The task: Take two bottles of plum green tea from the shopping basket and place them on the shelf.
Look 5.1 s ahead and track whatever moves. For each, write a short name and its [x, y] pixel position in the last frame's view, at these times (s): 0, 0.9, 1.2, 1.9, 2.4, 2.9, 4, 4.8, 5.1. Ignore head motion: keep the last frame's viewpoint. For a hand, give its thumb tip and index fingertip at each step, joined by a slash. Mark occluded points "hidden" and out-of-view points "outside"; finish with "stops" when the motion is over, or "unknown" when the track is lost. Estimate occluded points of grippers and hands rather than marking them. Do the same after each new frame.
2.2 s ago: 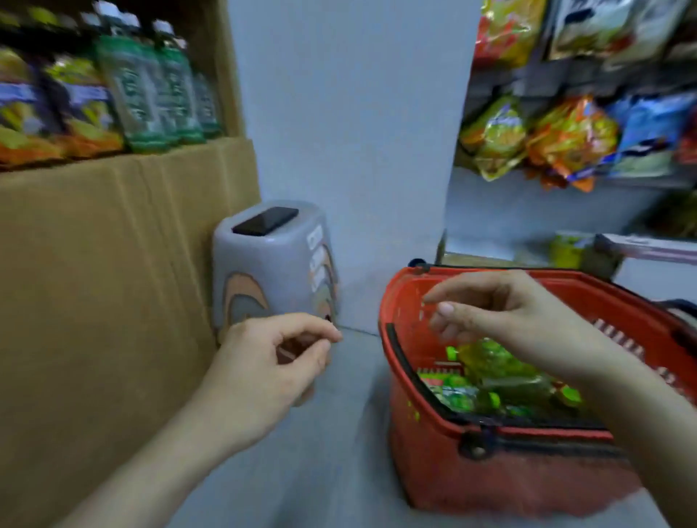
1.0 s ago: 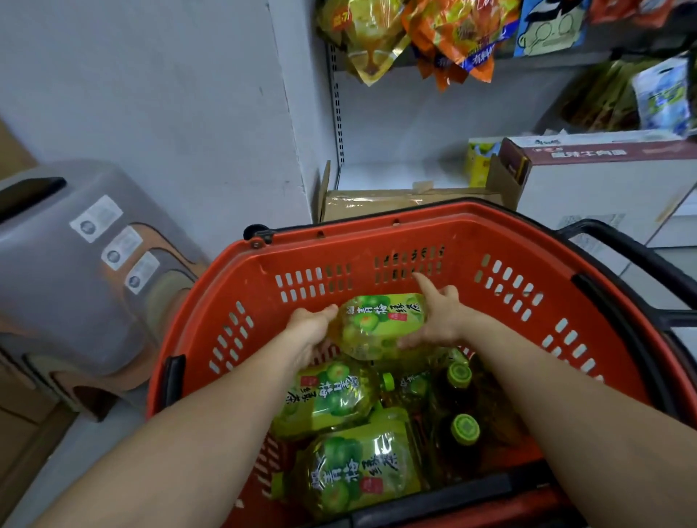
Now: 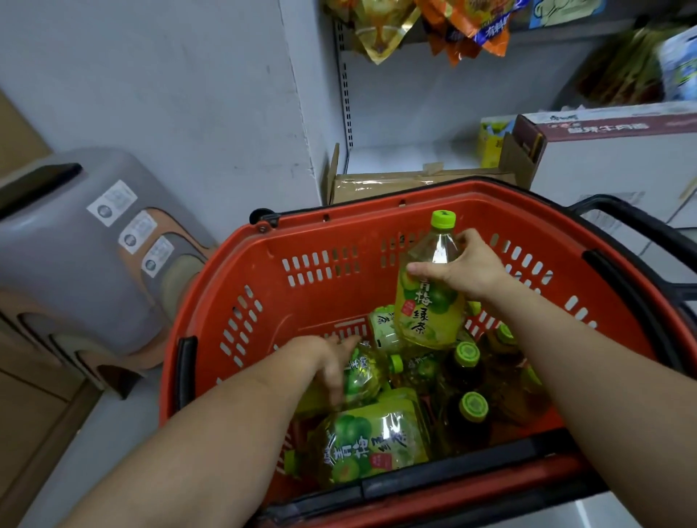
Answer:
large plum green tea bottle: [430, 292] [427, 248] [311, 181] hidden hidden hidden hidden hidden hidden
large plum green tea bottle: [348, 379] [289, 263] outside hidden hidden hidden hidden hidden hidden
left hand: [337, 402]/[358, 333] [312, 276]/[273, 210] [22, 207]/outside unknown
right hand: [407, 266]/[451, 238] [388, 223]/[427, 181] [235, 164]/[290, 90] unknown

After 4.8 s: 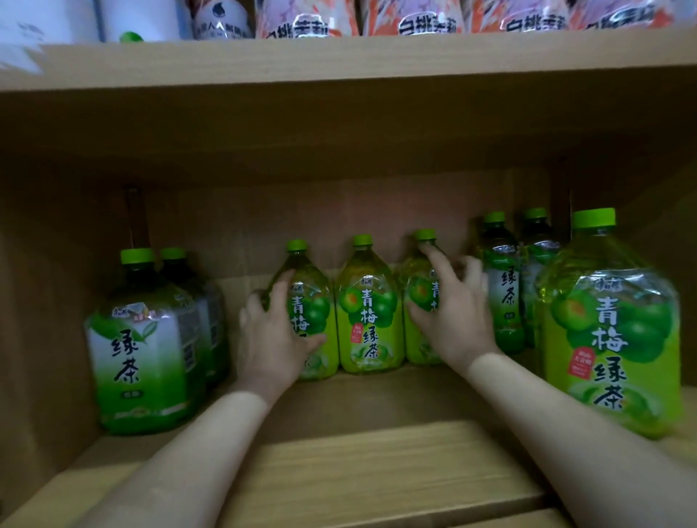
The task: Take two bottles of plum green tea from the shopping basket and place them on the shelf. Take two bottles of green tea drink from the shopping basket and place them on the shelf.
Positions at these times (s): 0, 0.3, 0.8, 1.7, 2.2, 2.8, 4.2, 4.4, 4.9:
large plum green tea bottle: [608, 332] [608, 332] [600, 329] [327, 345] [294, 335] [293, 333] hidden hidden hidden
large plum green tea bottle: [302, 316] [303, 313] [302, 297] stops
left hand: [326, 335]/[290, 271] [322, 329]/[298, 275] [495, 327]/[496, 281] [343, 383]/[295, 305] [312, 367]/[273, 303] [299, 367]/[263, 307] unknown
right hand: [409, 303]/[424, 247] [403, 335]/[395, 274] [556, 303]/[632, 242] [311, 324]/[362, 279] [315, 352]/[330, 342] [289, 430]/[295, 352] unknown

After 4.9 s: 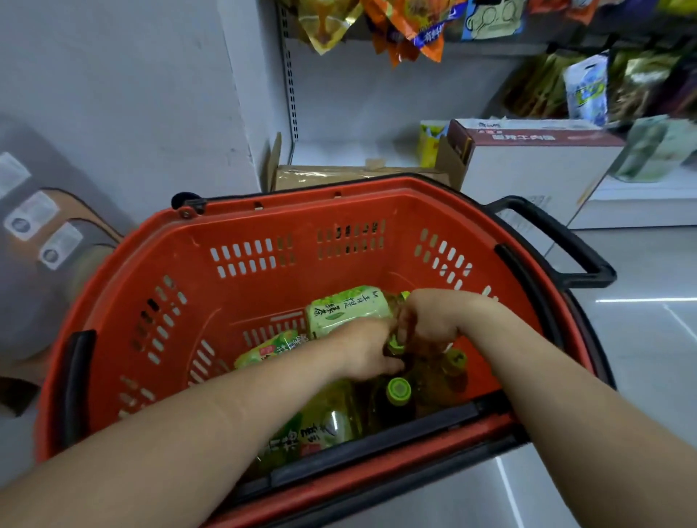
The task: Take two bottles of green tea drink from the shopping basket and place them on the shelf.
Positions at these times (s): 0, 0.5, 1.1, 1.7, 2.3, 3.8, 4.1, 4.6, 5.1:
slim green tea bottle: [394, 357] [388, 254] [435, 230] [418, 249] hidden hidden hidden hidden hidden
slim green tea bottle: [394, 405] [394, 405] [402, 405] [364, 308] hidden hidden hidden hidden hidden
left hand: [399, 362]/[397, 334] [368, 164]/[368, 188] [424, 413]/[420, 392] [338, 264]/[357, 254] unknown
right hand: [416, 341]/[403, 346] [367, 295]/[369, 236] [404, 217]/[415, 214] [381, 248]/[390, 240] unknown

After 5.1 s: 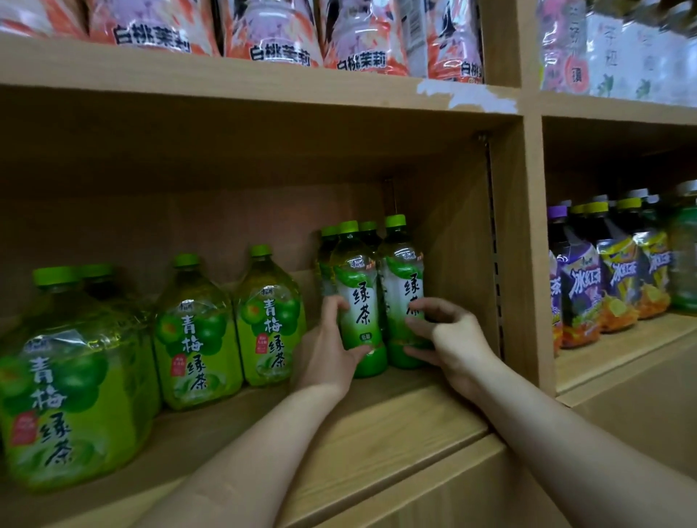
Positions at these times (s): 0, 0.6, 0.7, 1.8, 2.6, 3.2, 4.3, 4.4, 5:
left hand: [374, 344]/[348, 309] [371, 341]/[337, 304] [374, 338]/[340, 313] outside unknown
right hand: [407, 321]/[406, 307] [403, 343]/[400, 288] [406, 344]/[402, 289] outside unknown

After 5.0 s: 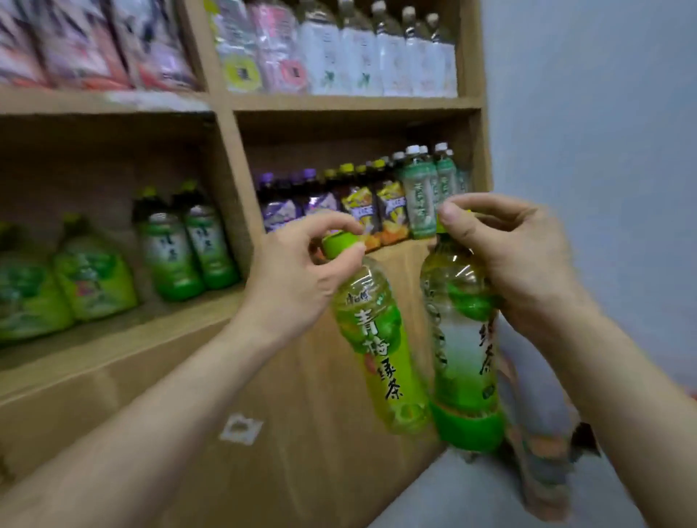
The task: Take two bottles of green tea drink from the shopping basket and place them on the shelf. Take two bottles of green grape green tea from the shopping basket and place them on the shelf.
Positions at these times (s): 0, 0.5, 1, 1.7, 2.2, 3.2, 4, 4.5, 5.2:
slim plum green tea bottle: [378, 335] [69, 262] [69, 268] [102, 264] [145, 249] [158, 247] [86, 230] stops
slim green tea bottle: [462, 335] [133, 247] [124, 261] [167, 252] [201, 242] [201, 237] [200, 204] stops
left hand: [362, 245]/[364, 237] [85, 175]/[87, 168] [103, 222]/[67, 175] [154, 307]/[130, 282] [187, 285]/[138, 252] [184, 268]/[162, 247] [322, 248]/[337, 251] outside outside
right hand: [440, 210]/[439, 208] [113, 137]/[136, 141] [82, 183]/[111, 171] [153, 285]/[188, 238] [187, 266]/[221, 239] [208, 263]/[204, 213] [349, 271]/[351, 269] outside outside

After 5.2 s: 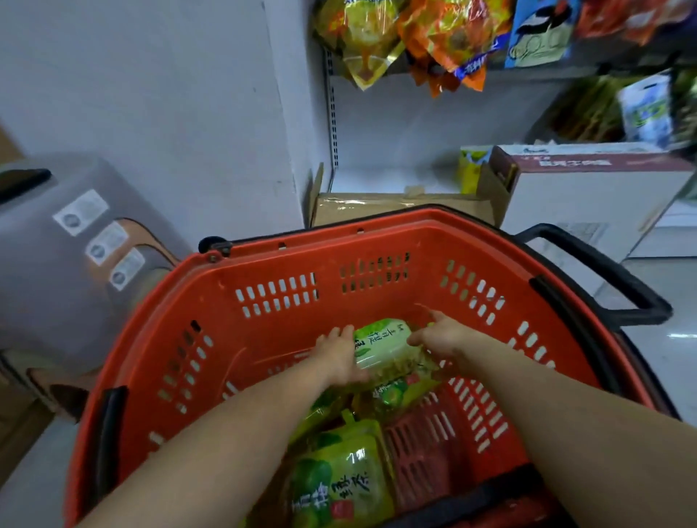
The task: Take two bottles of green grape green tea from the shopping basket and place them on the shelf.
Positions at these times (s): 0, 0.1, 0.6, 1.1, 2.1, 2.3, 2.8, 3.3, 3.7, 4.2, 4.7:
large green grape tea bottle: [384, 348] [385, 347] [381, 334] [403, 329] [392, 318] [388, 295] outside hidden hidden hidden hidden
large plum green tea bottle: [335, 481] [335, 481] [335, 481] [327, 494] [260, 425] [188, 345] outside hidden hidden hidden hidden
left hand: [374, 379]/[350, 325] [380, 383]/[349, 325] [386, 362]/[349, 335] [378, 491]/[387, 436] [273, 436]/[306, 347] [193, 355]/[218, 254] unknown
right hand: [409, 342]/[420, 312] [405, 338]/[418, 305] [373, 305]/[409, 312] [380, 315]/[402, 265] [371, 304]/[391, 242] [369, 285]/[387, 220] outside unknown

